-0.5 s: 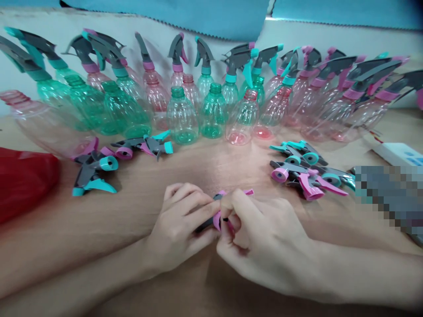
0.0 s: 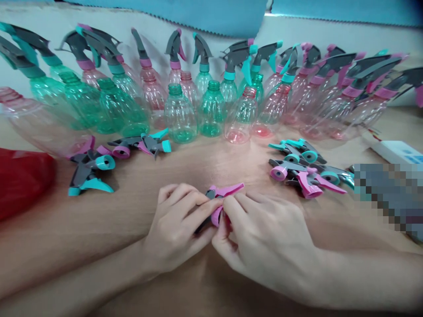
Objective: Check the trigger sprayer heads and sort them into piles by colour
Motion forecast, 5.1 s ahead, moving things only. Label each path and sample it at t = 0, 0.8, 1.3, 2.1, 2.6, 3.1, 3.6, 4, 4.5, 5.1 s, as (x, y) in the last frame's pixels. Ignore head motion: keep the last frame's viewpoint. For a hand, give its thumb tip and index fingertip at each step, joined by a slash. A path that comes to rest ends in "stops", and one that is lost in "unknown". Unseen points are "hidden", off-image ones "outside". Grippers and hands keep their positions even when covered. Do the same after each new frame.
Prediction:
pink and grey trigger sprayer head: (214, 211) (211, 207) (209, 212) (210, 211) (211, 211) (208, 214) (208, 206) (206, 211) (234, 225) (295, 167)
white ring gasket: hidden (236, 201) (216, 211) (215, 212) (214, 212) (212, 210) (211, 208) (211, 211) (240, 223) hidden
left hand: (213, 212)/(222, 209) (220, 210)/(218, 196) (221, 217)/(218, 200) (221, 216)/(221, 199) (220, 218)/(221, 199) (223, 222)/(219, 202) (218, 212)/(217, 197) (224, 222)/(218, 201) (245, 237)/(221, 224) (285, 189)/(289, 169)
right hand: (231, 218)/(232, 226) (250, 203)/(262, 217) (224, 211)/(236, 217) (228, 213)/(226, 218) (231, 208)/(233, 227) (223, 219)/(222, 222) (227, 216)/(224, 217) (220, 214)/(217, 213) (252, 245)/(243, 218) (300, 179)/(299, 159)

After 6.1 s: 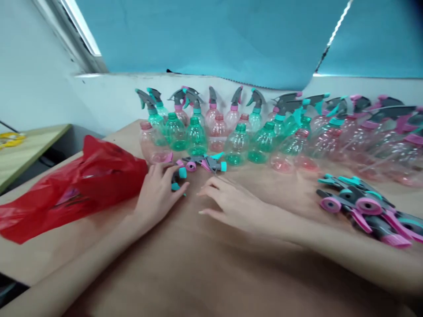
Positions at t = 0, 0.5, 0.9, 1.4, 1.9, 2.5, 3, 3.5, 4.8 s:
teal and grey trigger sprayer head: (176, 179) (210, 203) (290, 231) (310, 221) (306, 221) (310, 224) (308, 224) (306, 224) (299, 211)
white ring gasket: hidden (212, 197) (280, 224) (303, 225) (301, 228) (307, 231) (304, 234) hidden (295, 220)
left hand: (185, 183)/(181, 170) (215, 204)/(208, 190) (292, 241)/(283, 217) (315, 236)/(307, 220) (306, 232)/(303, 219) (309, 234)/(303, 229) (314, 238)/(299, 230) (310, 241)/(309, 230) (304, 231)/(302, 214)
right hand: (205, 212)/(203, 198) (220, 206)/(225, 202) (298, 230)/(304, 237) (329, 243)/(317, 244) (317, 243)/(301, 237) (317, 238)/(306, 234) (307, 241)/(306, 237) (317, 243)/(315, 251) unknown

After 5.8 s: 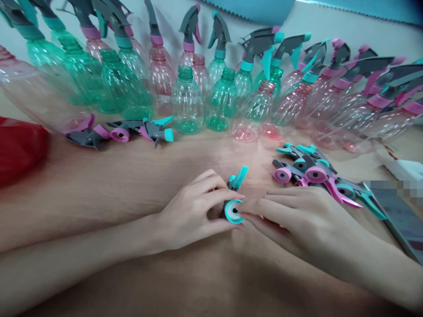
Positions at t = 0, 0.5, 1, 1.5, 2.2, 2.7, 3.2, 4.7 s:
teal and grey trigger sprayer head: (233, 203) (236, 203) (235, 203) (233, 203) (238, 207) (299, 181) (304, 165) (342, 183)
pink and grey trigger sprayer head: (124, 130) (124, 130) (124, 130) (124, 130) (124, 130) (124, 130) (124, 130) (85, 169)
white ring gasket: (234, 210) (237, 209) (235, 213) (234, 210) (238, 208) hidden hidden (341, 180)
left hand: (241, 224)/(246, 202) (246, 223)/(246, 203) (242, 219)/(241, 205) (238, 216)/(240, 204) (243, 228)/(244, 190) (271, 240)/(268, 200) (255, 213)/(260, 195) (102, 175)/(92, 152)
right hand: (255, 215)/(254, 226) (268, 216)/(264, 237) (255, 219)/(244, 231) (251, 216)/(245, 220) (261, 226)/(250, 204) (320, 195)/(318, 182) (311, 180)/(310, 161) (114, 220)/(119, 162)

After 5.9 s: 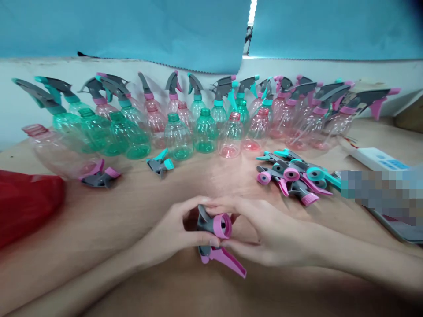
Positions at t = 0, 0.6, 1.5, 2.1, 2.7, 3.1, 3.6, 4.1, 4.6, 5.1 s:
pink and grey trigger sprayer head: (215, 236) (210, 221) (210, 210) (210, 209) (212, 215) (210, 228) (212, 227) (209, 220) (207, 217) (207, 215)
white ring gasket: (224, 225) (217, 224) (219, 214) (219, 211) hidden hidden hidden (218, 219) (217, 217) (227, 196)
left hand: (219, 240)/(221, 208) (216, 235)/(217, 217) (216, 223)/(218, 212) (216, 228)/(216, 211) (216, 233)/(217, 215) (214, 248)/(220, 230) (221, 250)/(225, 224) (216, 233)/(216, 222) (214, 226)/(216, 214) (218, 226)/(215, 210)
right hand: (225, 243)/(208, 212) (229, 224)/(235, 226) (230, 216)/(241, 226) (236, 224)/(247, 222) (231, 220)/(232, 217) (234, 228)/(234, 233) (236, 240)/(241, 237) (235, 233)/(242, 235) (226, 218)/(225, 222) (236, 209)/(237, 221)

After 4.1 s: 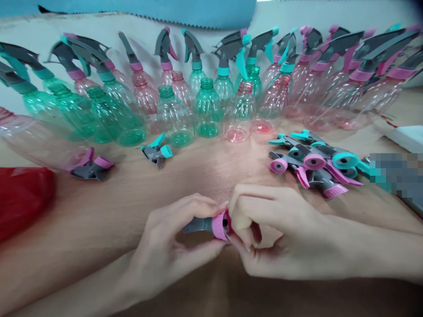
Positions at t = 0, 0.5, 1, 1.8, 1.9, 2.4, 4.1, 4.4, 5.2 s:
pink and grey trigger sprayer head: (213, 225) (211, 220) (211, 217) (216, 226) (216, 224) (216, 227) (219, 227) (221, 227) (218, 221)
white ring gasket: (226, 225) (223, 220) (236, 195) (220, 226) (220, 224) (220, 226) (222, 229) (221, 226) (218, 220)
left hand: (223, 238)/(224, 228) (220, 230)/(223, 219) (225, 230)/(222, 213) (227, 240)/(223, 215) (227, 239)/(223, 213) (229, 242)/(223, 216) (228, 236)/(233, 219) (228, 236)/(230, 221) (221, 226)/(225, 221)
right hand: (247, 241)/(261, 253) (236, 223)/(234, 226) (250, 214)/(251, 227) (238, 223)/(243, 227) (241, 223)/(241, 229) (237, 234)/(250, 242) (245, 235)/(240, 248) (238, 239)/(236, 247) (231, 225)/(235, 235)

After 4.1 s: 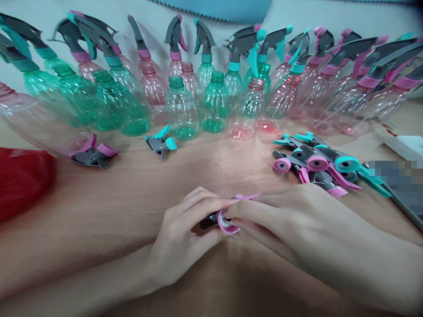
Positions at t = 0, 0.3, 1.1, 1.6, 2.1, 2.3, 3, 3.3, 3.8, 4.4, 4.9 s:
pink and grey trigger sprayer head: (223, 219) (225, 220) (222, 213) (224, 209) (299, 161) (322, 160) (319, 148) (295, 156) (297, 153) (302, 160) (302, 160)
teal and grey trigger sprayer head: (161, 144) (161, 144) (161, 144) (161, 144) (161, 144) (161, 144) (161, 144) (161, 144) (161, 144) (157, 146) (176, 182)
white ring gasket: (226, 221) (225, 219) (222, 213) (221, 203) (295, 157) (322, 154) (320, 144) (295, 152) (297, 150) (299, 157) (299, 157)
left hand: (232, 228)/(239, 211) (232, 227)/(236, 213) (225, 218)/(231, 212) (232, 224)/(221, 191) (231, 211)/(230, 187) (240, 199)/(240, 185) (253, 176)/(248, 175) (274, 167)/(268, 161) (284, 175)/(282, 152) (172, 157)/(163, 140) (180, 197)/(183, 181)
right hand: (250, 227)/(243, 240) (243, 231)/(240, 239) (237, 217)/(239, 227) (249, 232)/(244, 212) (337, 168)/(325, 165) (352, 160)/(340, 152) (314, 155)/(314, 131) (303, 162)/(295, 136) (305, 163)/(287, 155) (188, 198)/(185, 171) (185, 177)/(185, 176)

